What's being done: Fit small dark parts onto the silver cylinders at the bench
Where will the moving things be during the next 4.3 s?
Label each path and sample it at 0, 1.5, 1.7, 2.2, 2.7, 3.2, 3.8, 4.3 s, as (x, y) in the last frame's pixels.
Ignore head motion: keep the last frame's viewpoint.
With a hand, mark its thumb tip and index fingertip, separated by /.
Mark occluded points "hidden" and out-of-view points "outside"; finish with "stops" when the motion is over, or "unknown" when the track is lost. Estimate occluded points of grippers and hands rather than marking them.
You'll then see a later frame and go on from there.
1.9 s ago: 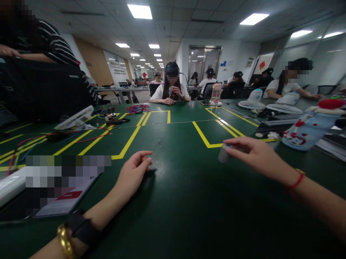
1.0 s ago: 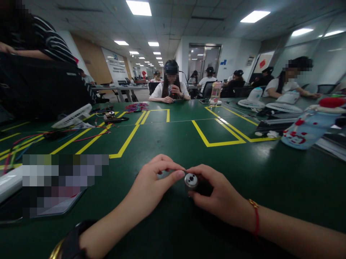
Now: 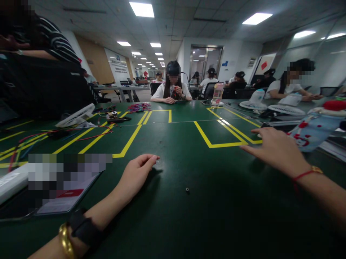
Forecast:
small silver cylinder: hidden (266, 153) (266, 153) (252, 148) (190, 183) (192, 183) (233, 151) (259, 151)
small dark part: (188, 190) hidden hidden hidden (191, 180) (187, 172) (187, 190) (187, 190)
left hand: (157, 156)/(160, 158) (156, 157)/(160, 160) (157, 157)/(159, 160) (157, 156)/(160, 160) (160, 159)/(163, 160) (185, 171)/(187, 170) (165, 163)/(169, 161) (153, 155)/(156, 156)
right hand: (243, 148)/(248, 139) (270, 144)/(275, 146) (269, 143)/(278, 147) (254, 143)/(256, 140) (194, 195)/(184, 170) (194, 194)/(189, 177) (229, 157)/(234, 147) (211, 170)/(206, 152)

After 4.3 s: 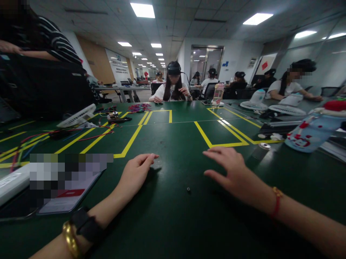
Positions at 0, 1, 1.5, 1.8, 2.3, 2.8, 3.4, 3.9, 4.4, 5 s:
small silver cylinder: (261, 151) (261, 151) (261, 151) (261, 151) (214, 159) (192, 181) (200, 179) (231, 148) (261, 152) (261, 152)
small dark part: (189, 190) hidden hidden hidden hidden (192, 175) (186, 175) (190, 188) (190, 188) hidden
left hand: (154, 155)/(157, 156) (155, 155)/(159, 158) (154, 156)/(158, 158) (155, 156)/(158, 158) (155, 156)/(159, 158) (179, 169)/(184, 165) (186, 175)/(187, 175) (169, 165)/(172, 162) (151, 153)/(153, 154) (151, 154)/(153, 155)
right hand: (212, 170)/(207, 152) (263, 140)/(266, 141) (261, 140)/(268, 142) (263, 144)/(263, 142) (218, 159)/(213, 147) (194, 194)/(192, 166) (200, 190)/(197, 175) (229, 152)/(230, 142) (212, 169)/(206, 154) (268, 142)/(272, 144)

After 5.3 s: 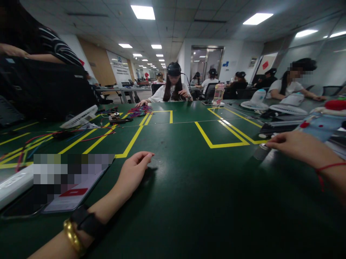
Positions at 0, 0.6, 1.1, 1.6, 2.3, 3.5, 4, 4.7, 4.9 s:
small silver cylinder: (262, 153) (262, 153) (231, 150) (192, 181) (203, 180) (262, 152) stops
small dark part: hidden hidden hidden (193, 176) (192, 188) hidden hidden hidden hidden
left hand: (153, 155)/(154, 155) (153, 155)/(154, 155) (153, 155)/(155, 156) (166, 161)/(170, 158) (190, 188)/(192, 187) (153, 156)/(156, 157) stops
right hand: (267, 142)/(272, 144) (264, 142)/(270, 145) (235, 148)/(230, 140) (195, 195)/(192, 163) (204, 194)/(200, 177) (222, 160)/(216, 159) (264, 143)/(265, 145) (266, 143)/(267, 145) (258, 146)/(265, 143)

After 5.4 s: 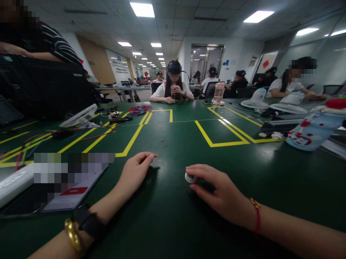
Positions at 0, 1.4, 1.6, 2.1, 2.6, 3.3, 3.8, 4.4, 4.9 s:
small silver cylinder: (191, 179) (214, 165) (249, 148) (259, 151) (259, 151) (259, 151) (259, 151) (259, 151) (232, 154)
left hand: (154, 155)/(156, 156) (179, 174)/(181, 169) (155, 155)/(157, 156) (155, 155)/(157, 156) (155, 156)/(157, 158) (156, 157)/(158, 159) stops
right hand: (196, 189)/(187, 175) (211, 172)/(210, 157) (241, 151)/(247, 144) (199, 181)/(190, 166) (252, 143)/(255, 144) (264, 140)/(266, 140) (261, 143)/(267, 142) (265, 143)/(269, 144) (232, 156)/(233, 145)

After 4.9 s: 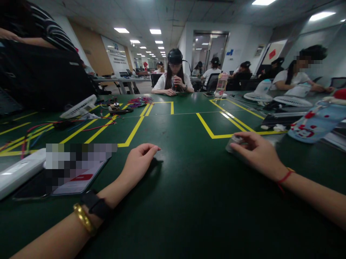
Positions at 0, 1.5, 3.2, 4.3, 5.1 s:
small silver cylinder: (234, 144) (223, 140) (259, 140) (200, 158) (192, 164)
small dark part: (188, 172) (188, 172) hidden hidden (187, 151)
left hand: (159, 147)/(160, 150) (187, 164)/(189, 159) (159, 142)/(162, 144) (159, 143)/(162, 144) (184, 154)/(186, 151)
right hand: (234, 146)/(235, 135) (219, 145)/(222, 136) (260, 131)/(265, 129) (204, 154)/(201, 151) (194, 174)/(192, 161)

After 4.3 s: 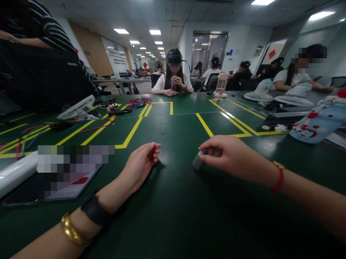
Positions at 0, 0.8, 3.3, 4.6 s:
small silver cylinder: (200, 160) (191, 166) (263, 140) (191, 166)
small dark part: hidden (185, 153) hidden (191, 160)
left hand: (157, 145)/(160, 146) (182, 157)/(185, 154) (158, 148)/(161, 147) (184, 159)/(190, 155)
right hand: (203, 157)/(200, 153) (193, 178)/(191, 164) (263, 128)/(273, 130) (193, 178)/(188, 160)

